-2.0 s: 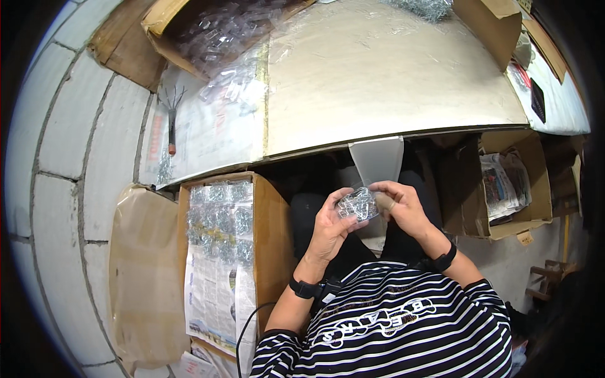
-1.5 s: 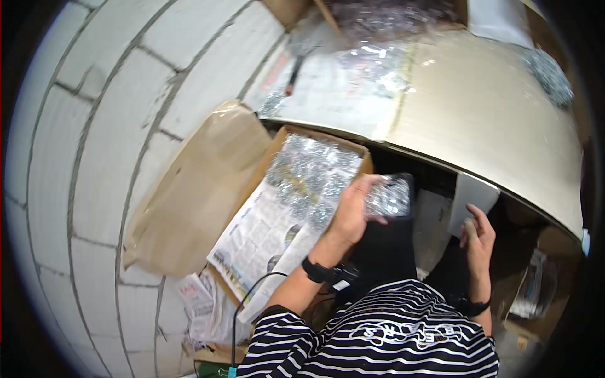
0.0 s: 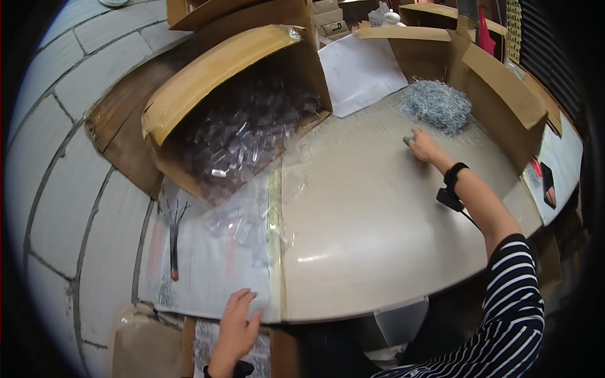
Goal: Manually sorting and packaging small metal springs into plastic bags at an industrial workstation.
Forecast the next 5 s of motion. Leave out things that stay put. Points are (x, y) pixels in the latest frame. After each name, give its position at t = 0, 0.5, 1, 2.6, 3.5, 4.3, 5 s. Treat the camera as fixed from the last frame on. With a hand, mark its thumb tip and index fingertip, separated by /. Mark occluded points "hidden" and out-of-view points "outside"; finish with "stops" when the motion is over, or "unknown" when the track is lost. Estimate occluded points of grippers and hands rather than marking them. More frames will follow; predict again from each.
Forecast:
clear plastic box of metal clips: hidden (286, 247) (296, 267) (377, 352) (395, 349) hidden hidden
left hand: (257, 316)/(251, 298) (284, 268)/(283, 242) (290, 287)/(286, 258) (371, 338)/(381, 338) (380, 328)/(392, 324) (401, 334)/(404, 327) (389, 343)/(384, 320)
right hand: (402, 141)/(408, 130) (335, 136)/(346, 122) (335, 141)/(339, 134) (380, 180)/(382, 159) (385, 309)/(384, 293) (392, 349)/(396, 341) (400, 350)/(401, 341)

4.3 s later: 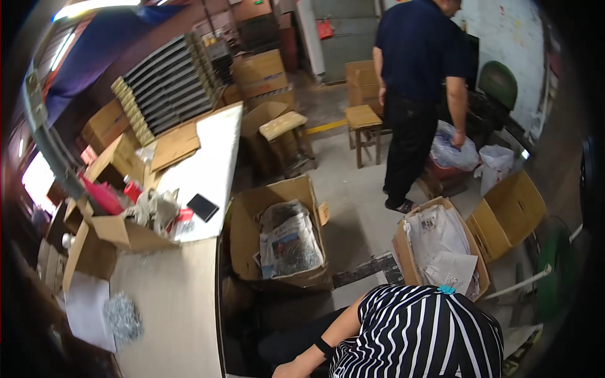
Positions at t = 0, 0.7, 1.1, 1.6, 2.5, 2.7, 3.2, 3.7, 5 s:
clear plastic box of metal clips: hidden hidden outside outside outside outside (304, 377) outside outside
left hand: outside/(284, 373) outside outside outside outside outside outside/(292, 376) outside/(287, 377) outside
right hand: outside outside (244, 370)/(228, 368) (144, 265)/(141, 251) (179, 275)/(177, 266) (179, 300)/(173, 289) (197, 374)/(189, 368) outside (151, 353)/(142, 346)

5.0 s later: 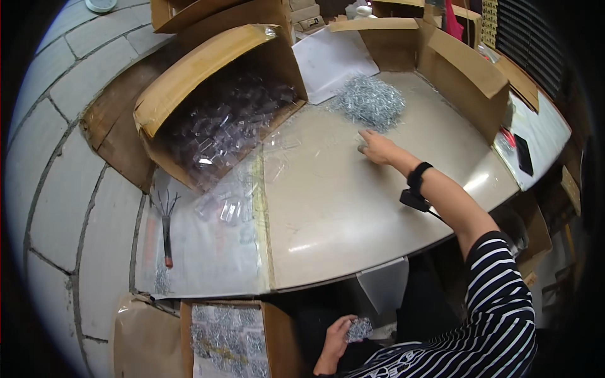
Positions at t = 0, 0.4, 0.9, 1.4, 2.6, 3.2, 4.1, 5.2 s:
clear plastic box of metal clips: (358, 330) (358, 327) (368, 322) (368, 321) (370, 322) (384, 318) (396, 322) hidden
left hand: (349, 321)/(356, 317) (350, 319)/(356, 315) (362, 315)/(365, 310) (363, 317)/(366, 310) (355, 309)/(367, 308) (370, 302)/(382, 303) (384, 303)/(395, 301) (414, 301)/(415, 288)
right hand: (360, 148)/(358, 134) (344, 214)/(332, 193) (307, 233)/(294, 224) (313, 225)/(312, 224) (385, 216)/(383, 196) (414, 304)/(409, 296) (408, 318)/(404, 306) (403, 320)/(403, 306)

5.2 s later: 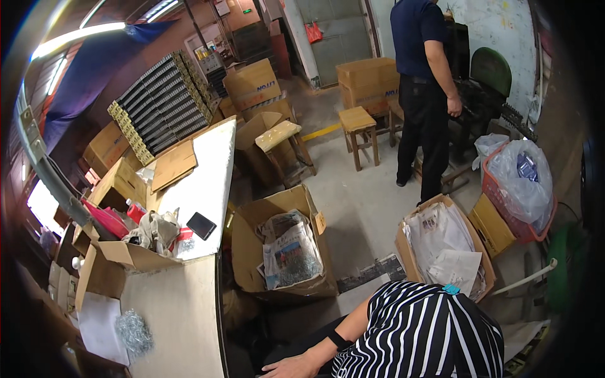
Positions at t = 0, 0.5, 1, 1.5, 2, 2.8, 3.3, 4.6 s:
tangled clump of silver metal clips: (134, 333) (134, 333) (134, 333) (134, 333) (134, 333) (131, 334) (159, 347) (170, 350)
left hand: outside/(264, 377) outside outside unknown
right hand: outside outside outside outside outside (153, 338)/(144, 335) (186, 328)/(178, 331) (191, 326)/(185, 315)

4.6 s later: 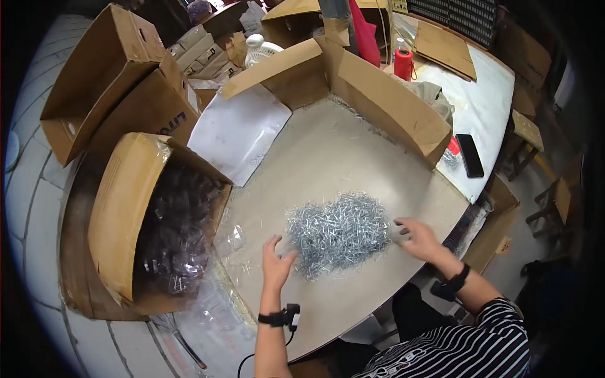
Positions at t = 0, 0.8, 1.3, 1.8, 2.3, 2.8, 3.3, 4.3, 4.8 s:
tangled clump of silver metal clips: (338, 232) (342, 241) (306, 197) (255, 165) (271, 165) (281, 175) (294, 175) (298, 169) (303, 165)
left hand: (293, 253)/(279, 240) (320, 268)/(312, 267) (272, 249)/(260, 245) (223, 196)/(215, 195) (234, 192)/(225, 189) (249, 199)/(240, 195) (260, 199)/(252, 196) (261, 190)/(252, 190) (267, 192)/(259, 190)
right hand: (396, 241)/(397, 222) (382, 228)/(379, 217) (370, 173)/(368, 159) (316, 156)/(321, 148) (323, 157)/(324, 152) (331, 165)/(334, 163) (342, 164)/(342, 161) stops

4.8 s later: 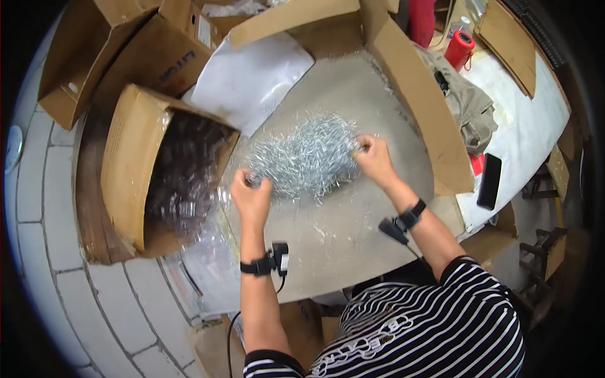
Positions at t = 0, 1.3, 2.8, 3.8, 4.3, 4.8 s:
tangled clump of silver metal clips: (304, 158) (291, 149) (306, 158) (323, 157) (321, 167) (309, 169)
left hand: (264, 181)/(257, 177) (249, 176)/(241, 173) (264, 170)/(256, 166) (282, 168)/(276, 165) (280, 177)/(275, 173) (265, 171)/(260, 165)
right hand: (351, 156)/(351, 149) (344, 145)/(343, 140) (361, 136)/(357, 131) (374, 136)/(373, 134) (369, 151)/(368, 146) (357, 156)/(357, 149)

